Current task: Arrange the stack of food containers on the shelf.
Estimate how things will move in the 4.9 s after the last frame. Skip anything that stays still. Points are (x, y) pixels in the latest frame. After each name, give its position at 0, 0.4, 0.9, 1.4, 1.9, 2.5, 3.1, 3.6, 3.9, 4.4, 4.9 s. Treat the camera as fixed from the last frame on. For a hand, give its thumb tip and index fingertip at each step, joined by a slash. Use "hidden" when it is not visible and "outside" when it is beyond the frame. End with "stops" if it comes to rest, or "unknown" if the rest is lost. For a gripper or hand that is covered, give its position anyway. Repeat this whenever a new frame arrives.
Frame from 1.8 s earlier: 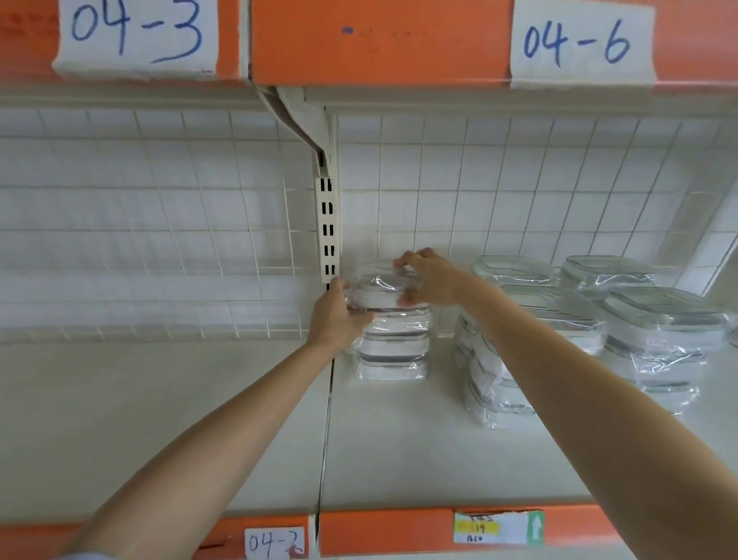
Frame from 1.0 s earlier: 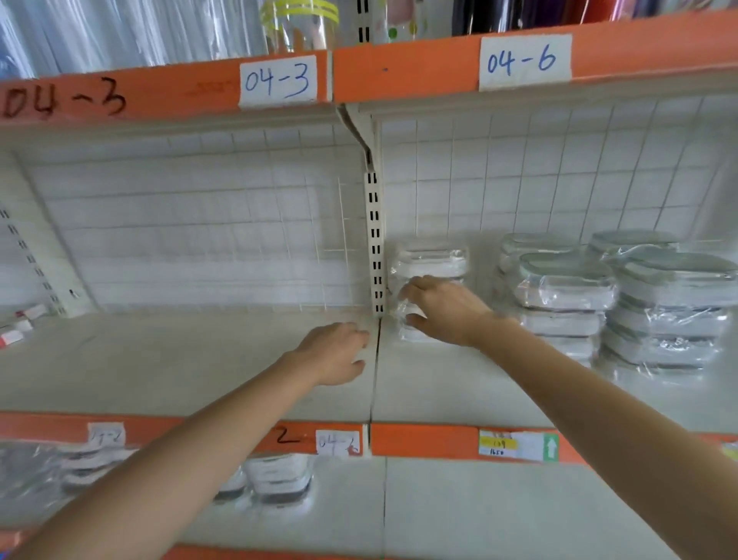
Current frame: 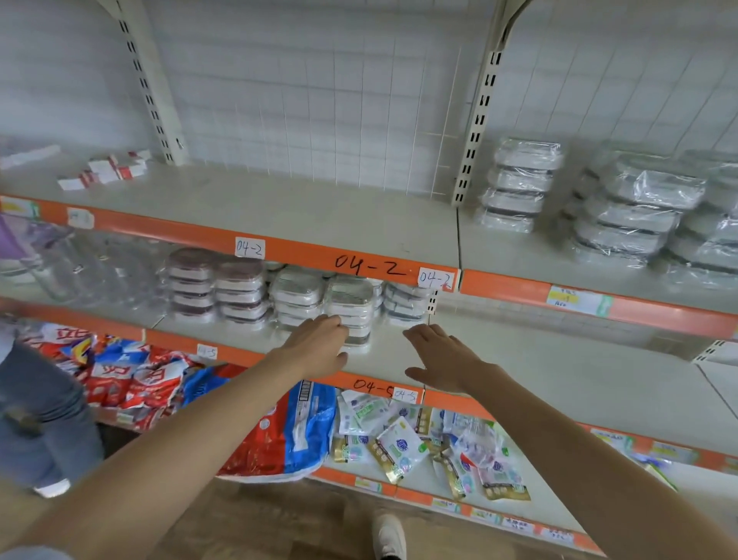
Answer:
blue-lidded wrapped food container: (408, 290) (408, 290) (410, 281) (465, 334) (471, 364) (538, 288) (492, 225) (489, 241) (499, 249) (508, 231) (521, 243)
blue-lidded wrapped food container: (406, 301) (406, 301) (406, 301) (413, 291) (429, 348) (453, 261) (434, 242) (419, 237) (420, 239) (411, 225) (524, 222)
left hand: (348, 347)/(343, 335) (387, 327)/(381, 319) (399, 314)/(394, 300) (403, 299)/(412, 279) (417, 358)/(432, 330) (422, 288)/(436, 244) (458, 225)/(428, 225) (438, 228)/(428, 211) (461, 228)/(428, 211) (434, 231)/(439, 201) (510, 225)/(529, 196)
right hand: (404, 366)/(403, 324) (412, 330)/(422, 300) (409, 291)/(429, 267) (461, 348)/(482, 335) (461, 388)/(486, 370) (525, 333)/(564, 294) (475, 240)/(491, 231) (492, 242)/(461, 224) (515, 259)/(494, 230) (512, 245)/(514, 223) (563, 221)/(543, 193)

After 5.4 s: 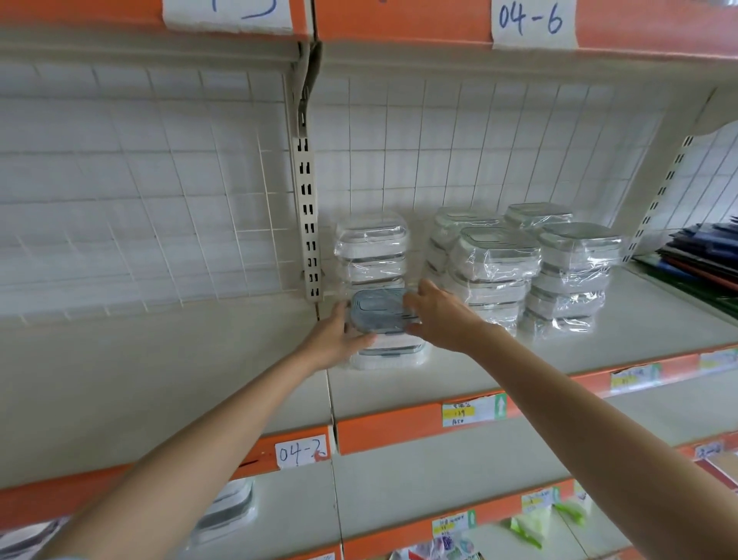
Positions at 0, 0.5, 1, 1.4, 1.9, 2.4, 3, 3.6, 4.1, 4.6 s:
blue-lidded wrapped food container: (295, 421) (295, 421) (295, 421) (295, 421) (295, 421) (295, 421) (284, 417) (315, 437) (380, 463) (400, 554)
blue-lidded wrapped food container: (297, 442) (297, 442) (297, 442) (297, 442) (297, 442) (297, 442) (297, 442) (297, 442) (322, 473) outside
left hand: (378, 337)/(355, 300) (377, 335)/(362, 313) (359, 330)/(339, 339) (261, 409)/(251, 396) outside outside/(238, 532) (276, 461)/(269, 437) (279, 448)/(281, 427) (320, 504)/(308, 451) outside/(286, 544)
right hand: (402, 326)/(407, 306) (403, 318)/(406, 301) (405, 310)/(395, 298) (335, 402)/(315, 371) outside (305, 539)/(300, 490) (298, 436)/(293, 403) (317, 456)/(329, 423) (368, 489)/(397, 463) outside/(423, 539)

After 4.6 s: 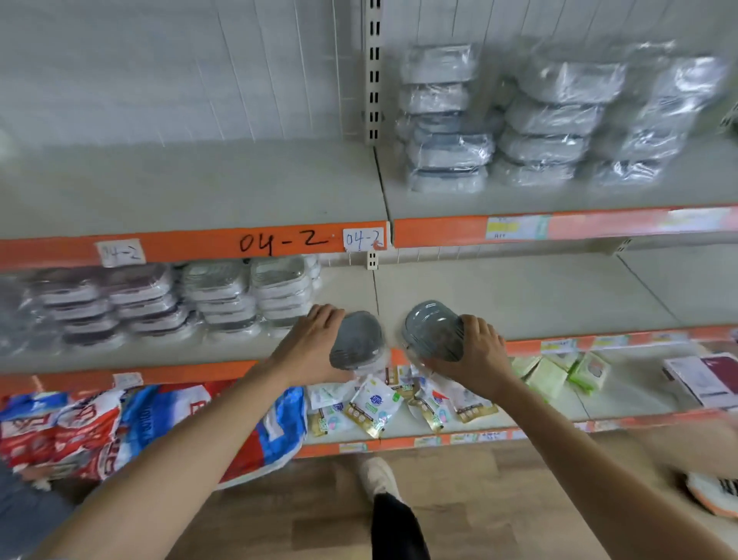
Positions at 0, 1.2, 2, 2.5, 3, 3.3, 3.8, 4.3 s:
blue-lidded wrapped food container: (435, 333) (337, 171) (336, 156) (456, 104) (454, 114) stops
blue-lidded wrapped food container: (357, 342) (244, 173) (254, 125) (343, 107) (344, 175) (340, 168) (319, 178) (456, 29)
left hand: (360, 377)/(345, 313) (247, 159)/(272, 163) (261, 136)/(241, 116) (334, 109)/(335, 105) (318, 160)/(364, 147) (323, 135)/(305, 123) (316, 189)/(311, 128) (393, 79)/(372, 48)
right hand: (421, 359)/(455, 324) (325, 154)/(325, 147) (332, 166)/(325, 114) (453, 112)/(458, 55) (431, 75)/(407, 46) (381, 155)/(370, 155) (336, 193)/(322, 127) (458, 60)/outside

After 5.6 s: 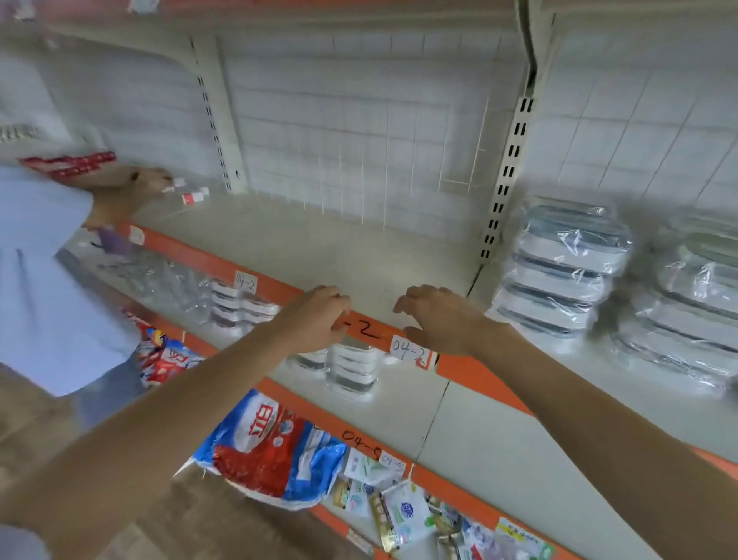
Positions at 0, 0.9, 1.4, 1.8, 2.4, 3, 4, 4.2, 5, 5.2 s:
pale green-lidded wrapped food container: (355, 350) (355, 350) (347, 341) (394, 391) (369, 420) (302, 323) (416, 260) stops
pale green-lidded wrapped food container: (354, 366) (354, 366) (354, 366) (357, 357) (326, 391) (250, 277) (356, 249) (368, 252) (344, 259) (343, 254)
left hand: (346, 322)/(345, 314) (288, 395)/(296, 372) (324, 361)/(321, 349) (356, 379)/(358, 337) (314, 419)/(330, 359) (247, 309)/(233, 250) (352, 263)/(367, 231) (349, 250)/(380, 239) (351, 270)/(359, 230) (354, 259)/(357, 226)
right hand: (401, 320)/(389, 299) (327, 407)/(342, 371) (343, 357)/(365, 317) (379, 418)/(413, 383) (350, 443)/(389, 404) (293, 364)/(332, 298) (402, 255)/(437, 240) (402, 256)/(437, 239) (412, 262)/(424, 243) (416, 258)/(429, 238)

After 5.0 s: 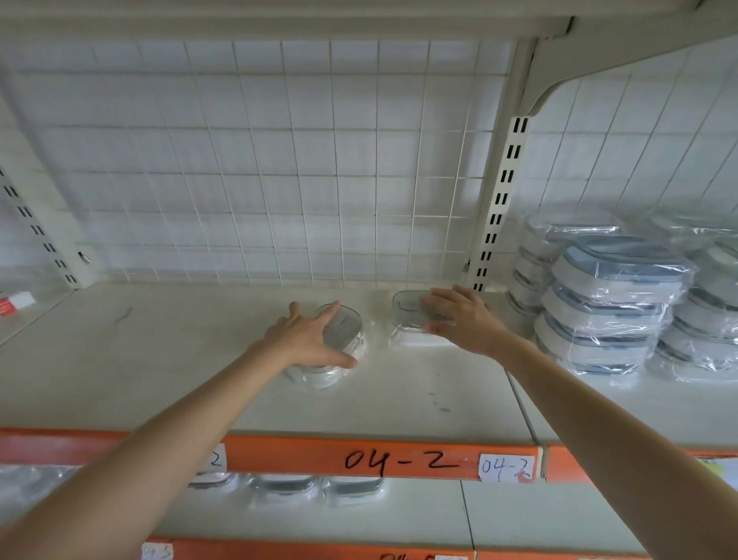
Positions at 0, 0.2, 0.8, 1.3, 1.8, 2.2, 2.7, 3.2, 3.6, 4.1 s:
pale green-lidded wrapped food container: (422, 318) (425, 314) (430, 319) (435, 323) (439, 316) stops
pale green-lidded wrapped food container: (329, 345) (323, 338) (398, 323) (434, 288) (437, 284) (440, 282) (445, 293) stops
left hand: (356, 363)/(335, 299) (353, 346)/(328, 294) (334, 289)/(335, 301) (418, 326)/(408, 290) (415, 313)/(414, 287) (409, 311)/(397, 304) (358, 339)/(344, 343) (297, 470)/(298, 421) outside (332, 529)/(329, 502)
right hand: (421, 324)/(420, 293) (428, 319)/(429, 288) (381, 331)/(394, 283) (434, 299)/(426, 265) (446, 297)/(433, 263) (447, 290)/(435, 263) (420, 320)/(406, 296) (357, 473)/(343, 460) outside/(363, 541) (356, 487)/(368, 427)

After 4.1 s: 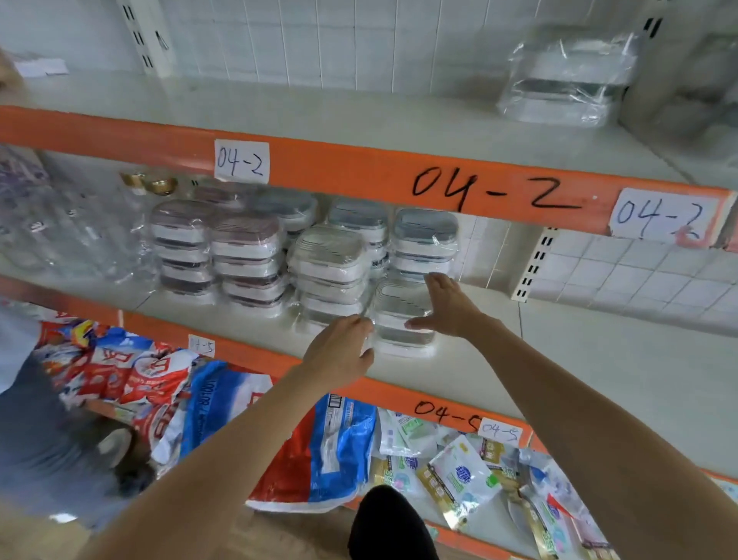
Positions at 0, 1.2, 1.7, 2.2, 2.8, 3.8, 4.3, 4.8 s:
pale green-lidded wrapped food container: (404, 305) (564, 369) (624, 109) outside outside outside outside outside
pale green-lidded wrapped food container: (404, 339) (428, 319) (464, 71) outside outside outside outside outside
left hand: (372, 344)/(373, 324) (409, 362)/(422, 258) (472, 121)/(444, 29) outside outside (559, 28)/(552, 11) (559, 23)/(536, 23) (549, 52)/(528, 31)
right hand: (404, 322)/(427, 272) (558, 450)/(606, 322) (619, 194)/(689, 53) (601, 10)/outside outside outside outside (607, 62)/(639, 38)

